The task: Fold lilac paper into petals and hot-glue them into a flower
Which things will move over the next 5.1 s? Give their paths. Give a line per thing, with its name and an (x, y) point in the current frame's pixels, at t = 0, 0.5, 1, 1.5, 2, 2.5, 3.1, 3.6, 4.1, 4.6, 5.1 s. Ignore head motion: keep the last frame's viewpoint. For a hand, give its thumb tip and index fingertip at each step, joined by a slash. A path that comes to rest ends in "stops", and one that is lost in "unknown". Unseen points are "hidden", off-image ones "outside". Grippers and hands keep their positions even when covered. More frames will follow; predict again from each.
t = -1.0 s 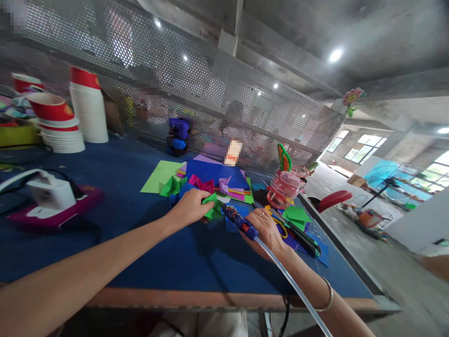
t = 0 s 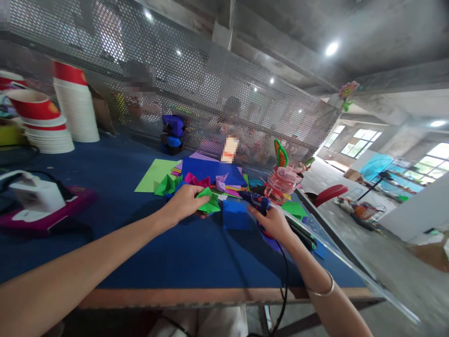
blue hot glue gun: (256, 200) (253, 207) stops
green folded paper petal piece: (208, 201) (210, 203) (210, 203) (213, 206) (213, 211) (213, 212) (212, 215) (215, 221) (215, 223) (217, 223) (219, 223)
left hand: (215, 199)/(213, 202) (217, 201)/(213, 204) (217, 202)/(214, 204) (220, 203)/(218, 204) (221, 206)/(218, 207) (220, 208)/(217, 211) (224, 212)/(220, 212) (220, 213)/(222, 214) (216, 219)/(218, 225) (214, 221)/(221, 225) (217, 215)/(220, 218)
right hand: (249, 208)/(252, 209) (247, 212)/(251, 217) (244, 215)/(250, 218) (240, 233)/(238, 234) (224, 212)/(221, 205) (226, 216)/(215, 210) (233, 217)/(219, 212) (227, 217)/(225, 220) (227, 222)/(227, 226) (227, 219)/(222, 224) (229, 219)/(226, 221)

